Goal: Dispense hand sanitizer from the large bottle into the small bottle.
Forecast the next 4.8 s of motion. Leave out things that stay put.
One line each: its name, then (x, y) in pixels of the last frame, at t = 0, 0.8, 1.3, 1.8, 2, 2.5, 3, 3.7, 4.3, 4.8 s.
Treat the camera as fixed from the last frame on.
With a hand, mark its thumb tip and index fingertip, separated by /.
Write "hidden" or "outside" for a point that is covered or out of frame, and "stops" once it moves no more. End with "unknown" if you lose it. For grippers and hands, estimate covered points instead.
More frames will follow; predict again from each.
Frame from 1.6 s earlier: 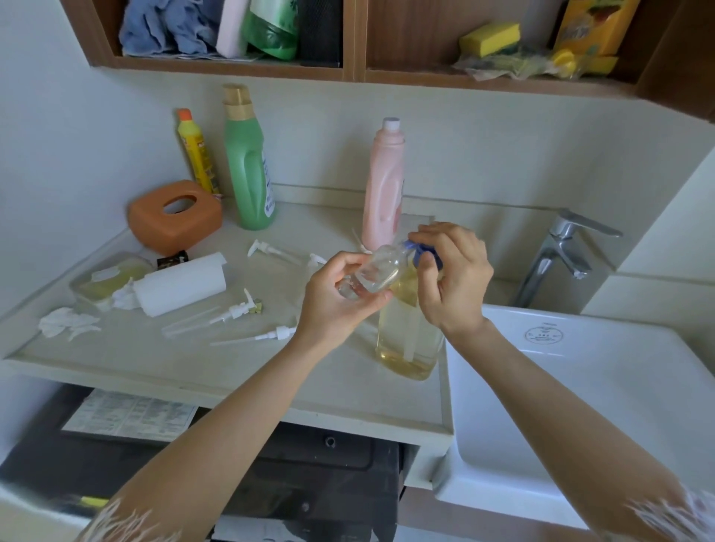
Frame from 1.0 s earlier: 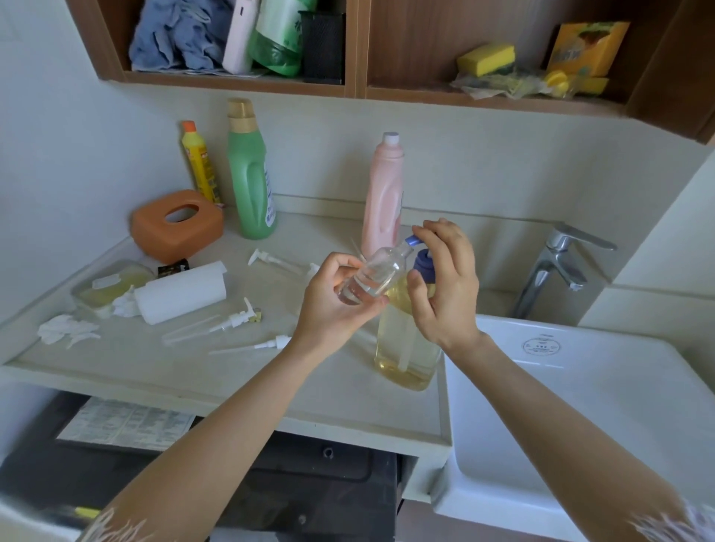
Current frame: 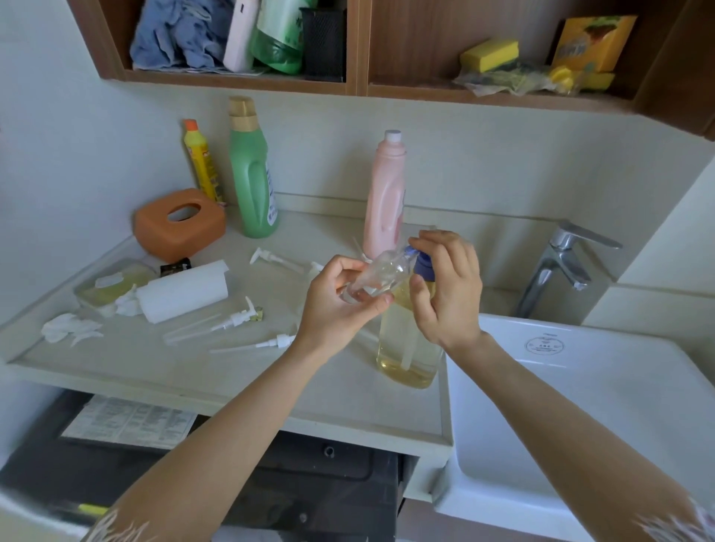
small clear plastic bottle: (378, 276) (381, 275) (376, 271) (291, 212) (241, 181) (315, 237) (375, 269) (377, 278) (386, 272) (382, 276)
left hand: (393, 300)/(369, 274) (397, 294)/(376, 269) (391, 291)/(383, 264) (290, 210)/(333, 192) (219, 174)/(293, 159) (331, 243)/(331, 218) (389, 284)/(384, 253) (394, 299)/(384, 261) (404, 291)/(392, 256) (402, 290)/(395, 257)
right hand: (419, 263)/(413, 245) (421, 260)/(417, 235) (440, 249)/(417, 235) (429, 202)/(405, 181) (424, 198)/(400, 179) (440, 207)/(420, 193) (436, 249)/(431, 224) (439, 259)/(421, 243) (441, 250)/(427, 230) (446, 251)/(425, 230)

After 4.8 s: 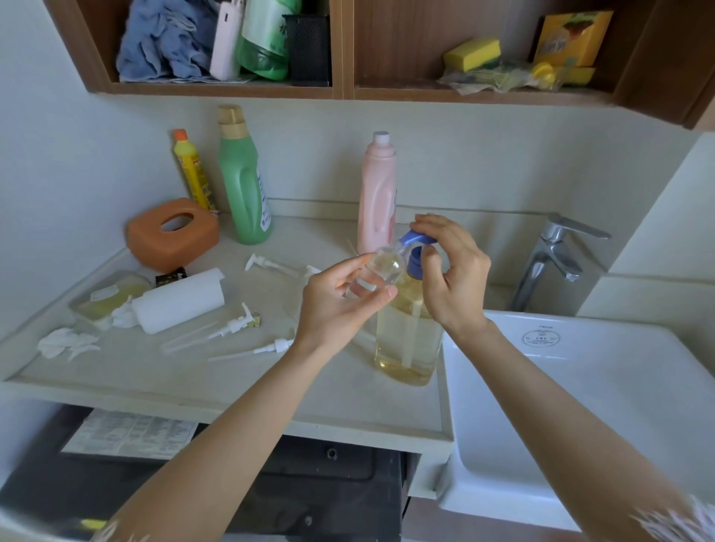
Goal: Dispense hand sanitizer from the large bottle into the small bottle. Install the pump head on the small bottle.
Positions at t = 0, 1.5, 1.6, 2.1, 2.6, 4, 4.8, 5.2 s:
small clear plastic bottle: (375, 274) (376, 277) (377, 273) (379, 268) (375, 276) (359, 282) (258, 286) (216, 355)
left hand: (396, 287)/(387, 255) (390, 291)/(381, 264) (391, 289)/(382, 263) (400, 287)/(372, 257) (395, 295)/(374, 267) (379, 276)/(385, 264) (270, 291)/(255, 257) (231, 366)/(218, 339)
right hand: (437, 247)/(416, 226) (422, 256)/(409, 242) (423, 257)/(408, 241) (411, 259)/(409, 228) (424, 251)/(405, 238) (434, 240)/(407, 234) (333, 299)/(313, 281) (286, 345)/(275, 331)

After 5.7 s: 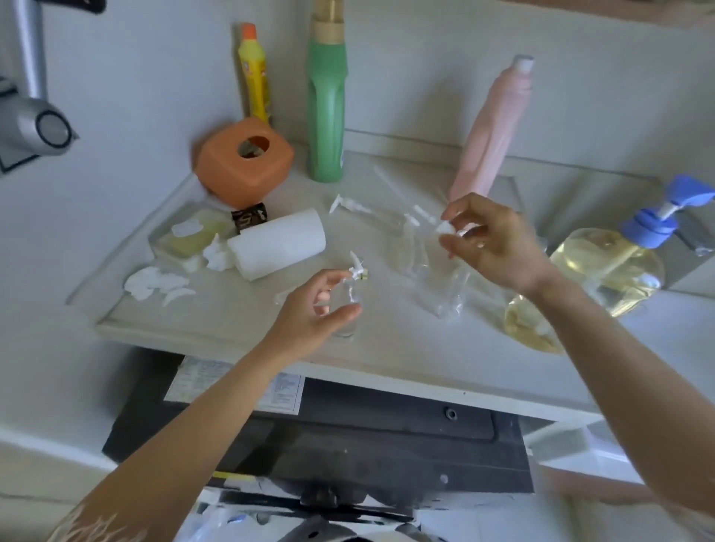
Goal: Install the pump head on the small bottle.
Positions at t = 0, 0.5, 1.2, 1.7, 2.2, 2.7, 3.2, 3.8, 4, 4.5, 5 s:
small clear plastic bottle: (344, 312) (344, 304) (342, 311) (337, 312) (337, 312) (339, 312) (347, 312) (357, 317) (366, 312) (384, 267) (354, 233)
white pump head with tube: (437, 224) (425, 231) (350, 267) (350, 267) (349, 271) (349, 274) (353, 280) (367, 280) (380, 272) (413, 219) (381, 201)
left hand: (363, 305)/(356, 277) (360, 299)/(359, 277) (359, 296)/(358, 283) (360, 294)/(364, 274) (362, 293)/(364, 280) (364, 298)/(359, 284) (371, 306)/(359, 293) (373, 324)/(368, 309) (385, 319)/(374, 306) (396, 277)/(396, 256) (372, 243)/(357, 219)
right hand: (439, 238)/(442, 219) (432, 231)/(421, 225) (334, 282)/(351, 272) (327, 274)/(342, 260) (322, 272)/(355, 265) (333, 280)/(347, 267) (343, 286)/(365, 277) (353, 287)/(380, 286) (362, 281)/(389, 282) (396, 230)/(404, 233) (393, 221)/(403, 191)

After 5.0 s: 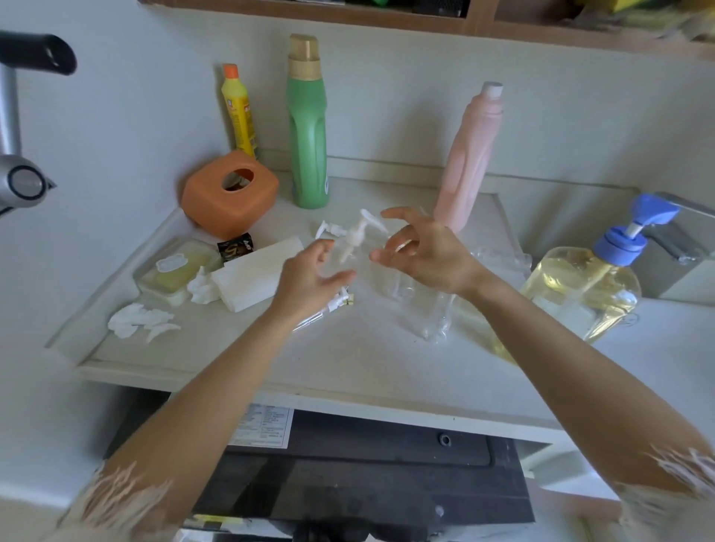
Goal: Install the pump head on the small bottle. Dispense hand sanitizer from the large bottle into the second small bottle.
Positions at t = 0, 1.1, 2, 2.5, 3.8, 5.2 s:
small clear plastic bottle: (334, 263) (308, 264) stops
white pump head with tube: (359, 230) (313, 231) stops
small clear plastic bottle: (312, 316) (377, 305) (392, 311) (383, 318) (471, 317) (552, 248)
white pump head with tube: (338, 298) (353, 254) (357, 272) (351, 272) hidden (416, 345)
left hand: (353, 272)/(337, 248) (378, 291)/(379, 265) (348, 265)/(358, 261) (344, 265)/(349, 261) (471, 301)/(451, 285) (621, 260)/(581, 224)
right hand: (368, 252)/(378, 220) (380, 292)/(357, 290) (410, 295)/(393, 305) (386, 313)/(374, 315) (466, 337)/(470, 304) (656, 204)/(635, 198)

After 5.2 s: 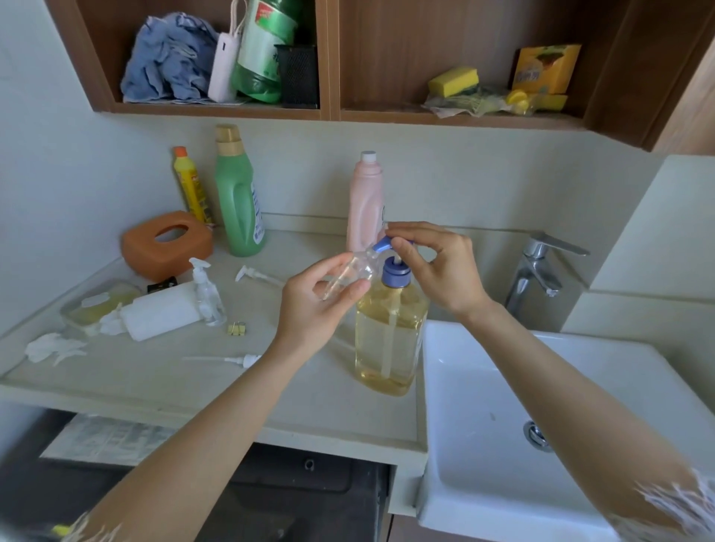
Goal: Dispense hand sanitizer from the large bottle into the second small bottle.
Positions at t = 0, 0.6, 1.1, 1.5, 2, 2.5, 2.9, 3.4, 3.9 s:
small clear plastic bottle: (349, 276) (345, 286) (344, 276) (345, 285) (343, 275) (343, 287) (345, 279) (343, 291) (345, 278)
left hand: (366, 281)/(354, 255) (363, 297)/(353, 275) (366, 282)/(351, 252) (364, 295)/(351, 260) (362, 283)/(354, 250) (361, 295)/(352, 265) (363, 293)/(351, 256) (361, 304)/(346, 266) (361, 291)/(346, 257)
right hand: (398, 237)/(390, 234) (391, 263)/(385, 252) (407, 258)/(390, 236) (394, 277)/(382, 259) (401, 262)/(385, 239) (387, 272)/(384, 260) (394, 253)/(383, 241) (390, 273)/(381, 259) (394, 262)/(385, 240)

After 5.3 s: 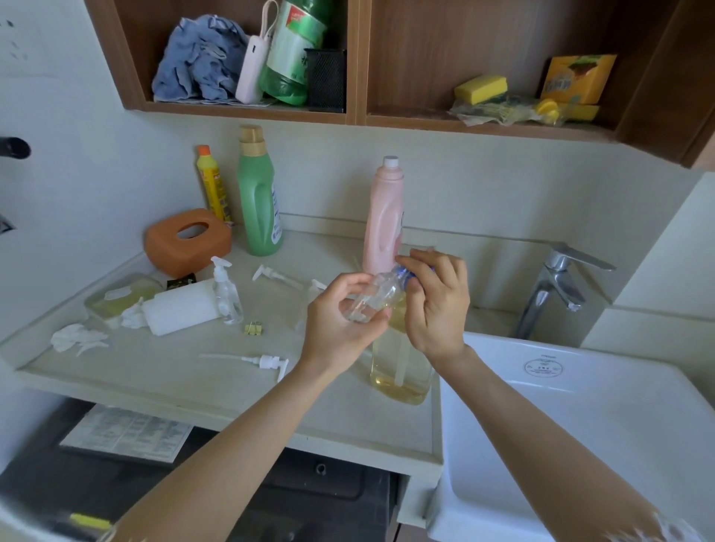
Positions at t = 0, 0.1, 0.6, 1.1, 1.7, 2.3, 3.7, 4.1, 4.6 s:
left hand: (389, 312)/(375, 281) (389, 314)/(375, 284) (388, 301)/(372, 270) (387, 315)/(377, 282) (393, 309)/(376, 267) (385, 311)/(375, 266) (392, 309)/(373, 279) (386, 312)/(379, 273) (387, 304)/(370, 263)
right hand: (421, 271)/(402, 258) (421, 273)/(400, 260) (426, 267)/(414, 246) (427, 283)/(405, 264) (429, 264)/(412, 251) (432, 262)/(409, 250) (415, 278)/(410, 261) (427, 272)/(408, 258) (413, 278)/(410, 253)

